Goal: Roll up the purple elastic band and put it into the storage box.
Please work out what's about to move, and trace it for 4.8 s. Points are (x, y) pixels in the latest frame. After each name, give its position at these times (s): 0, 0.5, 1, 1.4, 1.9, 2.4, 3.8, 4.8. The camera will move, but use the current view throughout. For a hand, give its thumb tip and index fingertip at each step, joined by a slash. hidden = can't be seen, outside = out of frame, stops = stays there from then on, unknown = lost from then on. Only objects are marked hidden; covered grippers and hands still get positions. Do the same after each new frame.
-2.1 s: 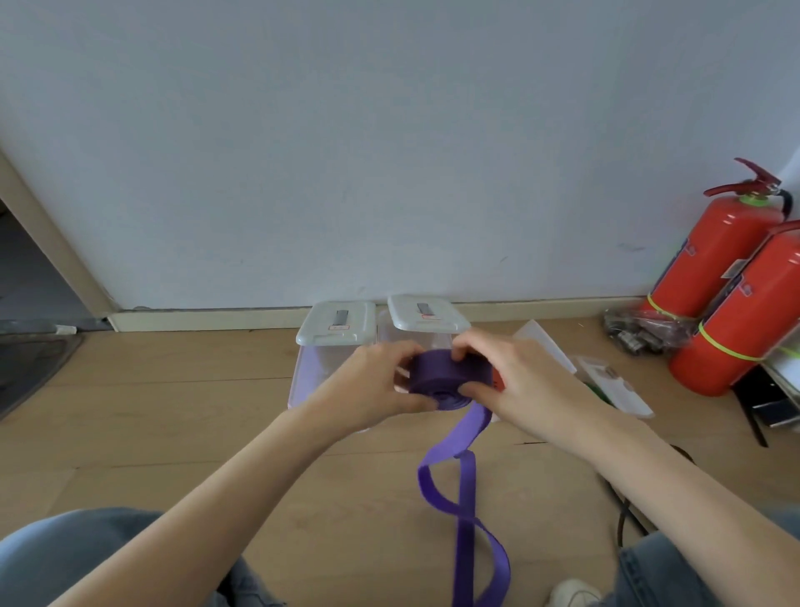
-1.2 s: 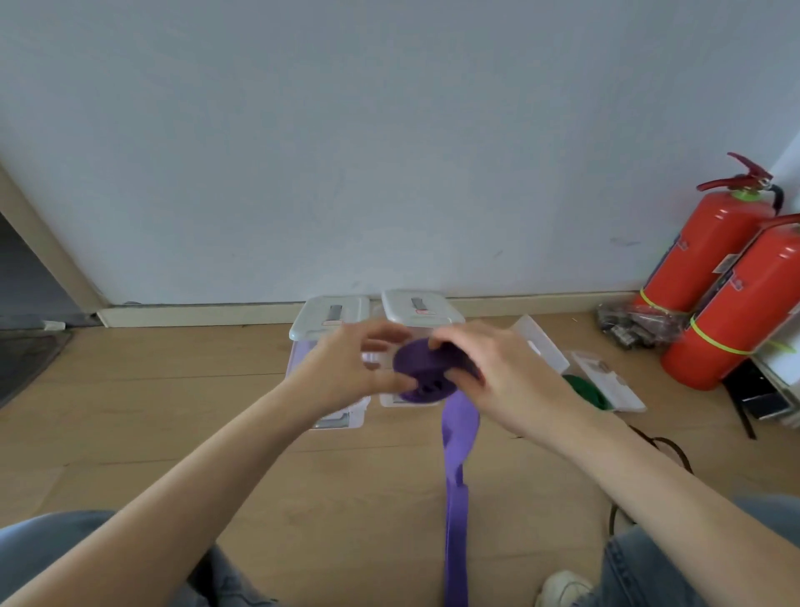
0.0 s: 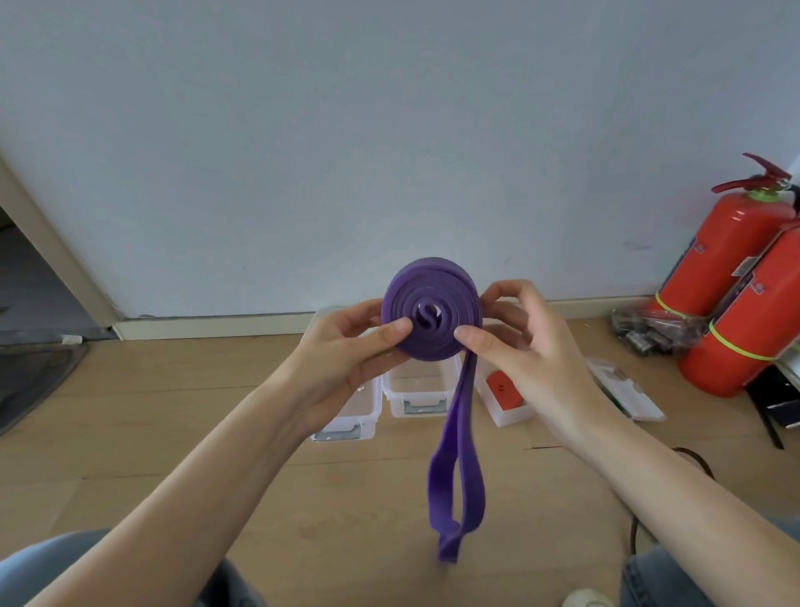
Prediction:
purple elastic band: (431, 310) (445, 401) (443, 425) (424, 328) (429, 391) (404, 313) (418, 378) (466, 385)
left hand: (411, 329)/(422, 310) (438, 393)/(445, 362) (442, 434)/(448, 399) (404, 328)/(414, 313) (431, 392)/(439, 353) (396, 306)/(411, 306) (406, 340)/(419, 346) (436, 353)/(451, 367)
right hand: (456, 330)/(478, 303) (441, 393)/(454, 344) (444, 429)/(457, 394) (464, 340)/(477, 306) (433, 369)/(421, 327) (428, 355)/(449, 303) (453, 349)/(451, 350) (442, 433)/(478, 353)

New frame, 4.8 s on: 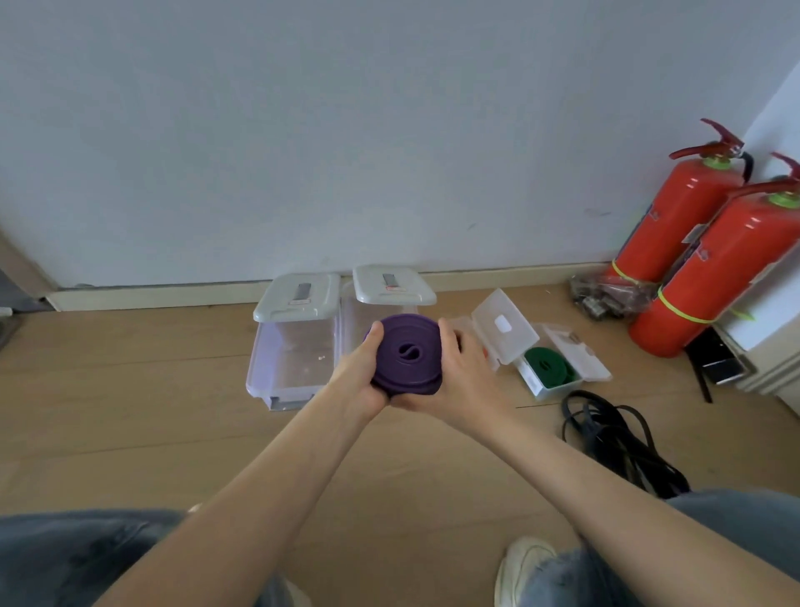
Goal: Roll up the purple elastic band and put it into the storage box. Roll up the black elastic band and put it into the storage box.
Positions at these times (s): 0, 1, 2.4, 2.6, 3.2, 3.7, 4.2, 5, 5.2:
purple elastic band: (409, 354) (377, 338) (298, 379) (293, 379) (298, 381) stops
knotted black elastic band: (621, 444) (621, 444) (621, 444) (621, 444) (621, 444) (621, 444) (644, 470) (454, 480) (450, 484)
black elastic band: hidden hidden hidden hidden hidden (604, 454) (651, 474) (462, 499) (456, 493)
left hand: (384, 322)/(400, 335) (352, 346)/(346, 322) (265, 346)/(271, 324) (266, 346)/(271, 322) (266, 352)/(269, 324) (406, 404)/(411, 389) (491, 453)/(497, 442) (424, 445)/(420, 447) (394, 466)/(398, 462)
right hand: (385, 401)/(426, 321) (364, 350)/(377, 330) (294, 393)/(311, 370) (281, 394)/(298, 358) (297, 381)/(308, 362) (481, 416)/(492, 417) (569, 448)/(611, 419) (449, 453)/(450, 446) (475, 451)/(472, 444)

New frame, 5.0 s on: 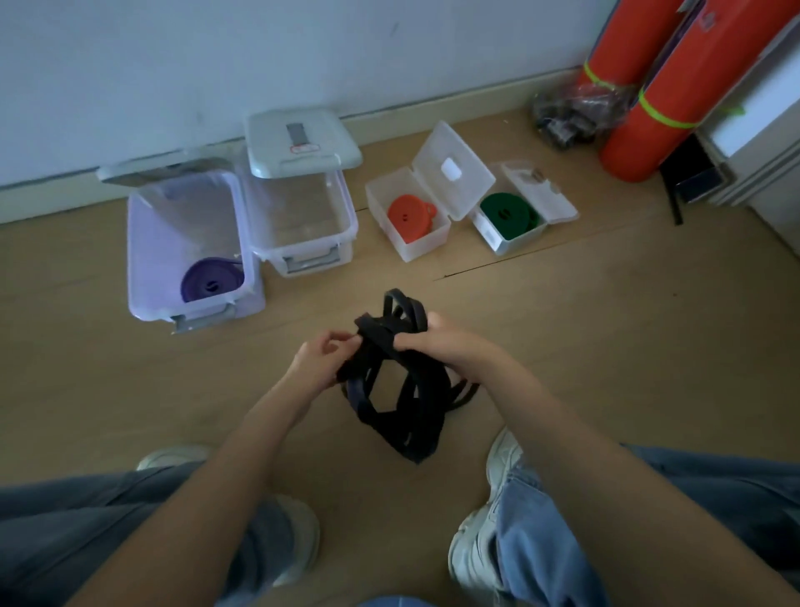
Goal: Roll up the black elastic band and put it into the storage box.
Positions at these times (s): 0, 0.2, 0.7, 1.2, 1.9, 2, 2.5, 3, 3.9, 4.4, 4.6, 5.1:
knotted black elastic band: (400, 369) (411, 371) (410, 361) (406, 354) (391, 229) (311, 166) (343, 212) (304, 148) (362, 218) (328, 231) (334, 252) (394, 248)
black elastic band: (406, 394) (377, 380) (377, 365) outside stops
left hand: (361, 337)/(358, 338) (333, 365)/(335, 360) (324, 388)/(333, 376) (317, 425)/(311, 387) (348, 240)/(368, 278) outside/(100, 14) (275, 266)/(261, 253) (116, 102)/(107, 148) (281, 241)/(247, 273) (202, 238)/(222, 234) (203, 206)/(242, 217) (232, 317)/(219, 321)
right hand: (389, 342)/(390, 333) (425, 329)/(422, 321) (377, 431)/(387, 385) (378, 393)/(381, 389) unknown

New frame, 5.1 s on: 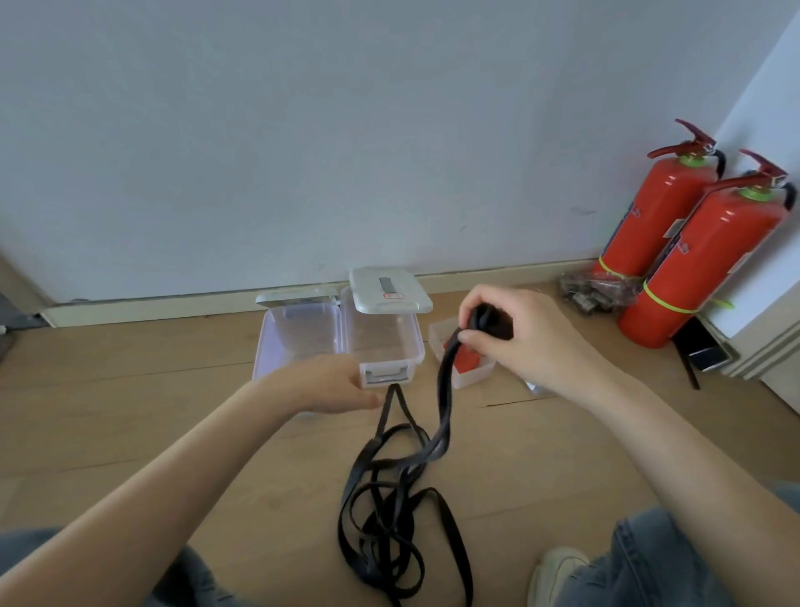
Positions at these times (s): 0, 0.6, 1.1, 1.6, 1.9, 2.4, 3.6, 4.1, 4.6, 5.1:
knotted black elastic band: (448, 375) (412, 325) (428, 369) (430, 352) (425, 366) (438, 316) (437, 312) (449, 336) (477, 262) (461, 310)
left hand: (388, 398)/(369, 402) (441, 339)/(407, 335) (471, 377)/(448, 385) (441, 365)/(422, 388) (459, 362)/(443, 381) (436, 358)/(421, 371) (411, 320)/(415, 330) (439, 370)/(431, 382) (487, 271)/(479, 289) (425, 349)/(420, 364)
right hand: (458, 333)/(460, 332) (462, 300)/(461, 285) (452, 329)/(447, 313) (509, 298)/(504, 290) (439, 381)/(432, 362) (514, 271)/(508, 290) (495, 322)/(483, 311) (462, 329)/(477, 346) (480, 347)/(460, 313) (515, 274)/(532, 308)

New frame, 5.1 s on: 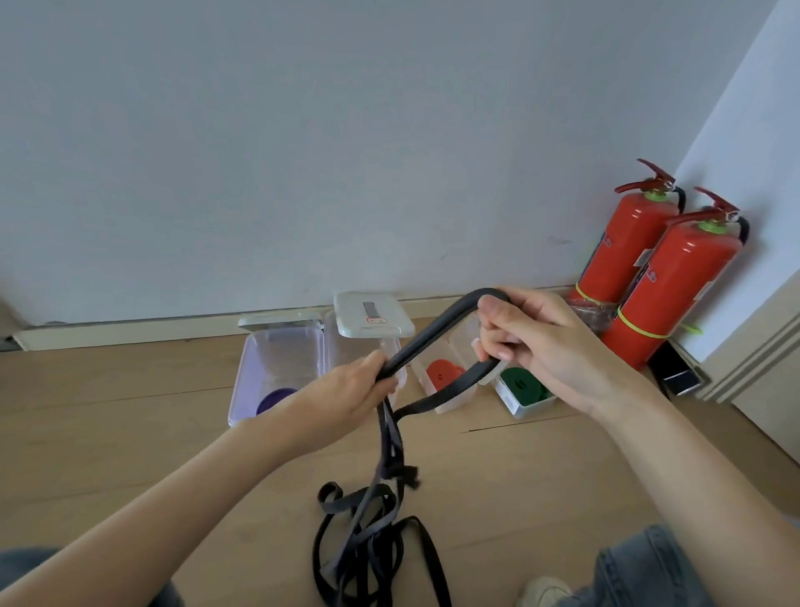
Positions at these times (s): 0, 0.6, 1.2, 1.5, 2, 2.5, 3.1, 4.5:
knotted black elastic band: (431, 333) (425, 342) (419, 310) (417, 357) (423, 333) (429, 330) (444, 352) (487, 310)
left hand: (399, 371)/(394, 386) (422, 354)/(409, 373) (381, 314)/(379, 336) (420, 359)/(407, 361) (402, 332)/(394, 348) (396, 375)/(389, 390) (404, 376)/(393, 391) (359, 373)/(361, 373)
right hand: (478, 299)/(494, 332) (419, 351)/(418, 365) (461, 356)/(466, 364) (407, 367)/(406, 374) (451, 358)/(460, 375) (445, 332)/(442, 344) (436, 357)/(423, 346) (473, 306)/(467, 302)

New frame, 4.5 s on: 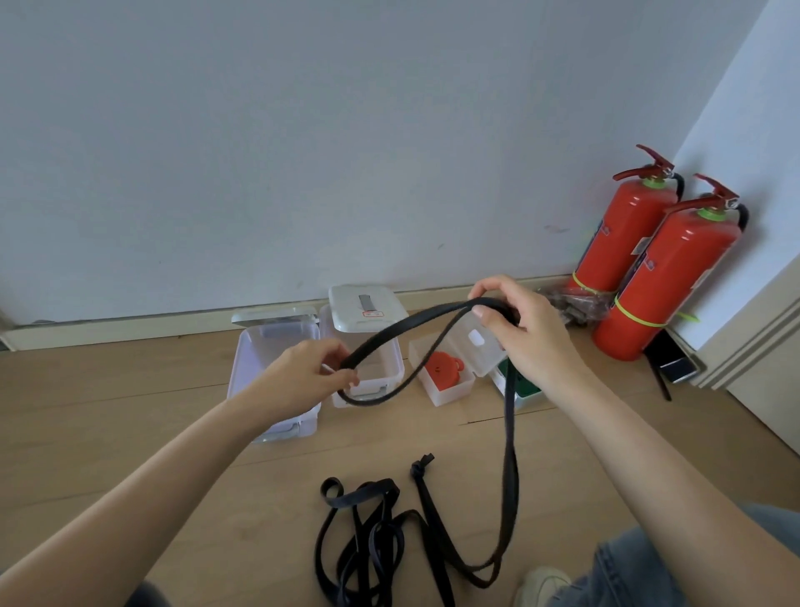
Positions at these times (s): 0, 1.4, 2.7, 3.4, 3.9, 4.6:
knotted black elastic band: (488, 307) (481, 317) (435, 346) (429, 345) (415, 359) (394, 340)
left hand: (357, 372)/(358, 373) (366, 336)/(367, 366) (372, 299)/(391, 343) (404, 366)/(414, 361) (390, 380)/(396, 373) (386, 335)/(396, 329)
right hand: (474, 303)/(467, 299) (480, 322)/(476, 312) (409, 340)/(406, 321) (404, 342)/(398, 328) (400, 364)/(381, 348) (390, 351)/(403, 331)

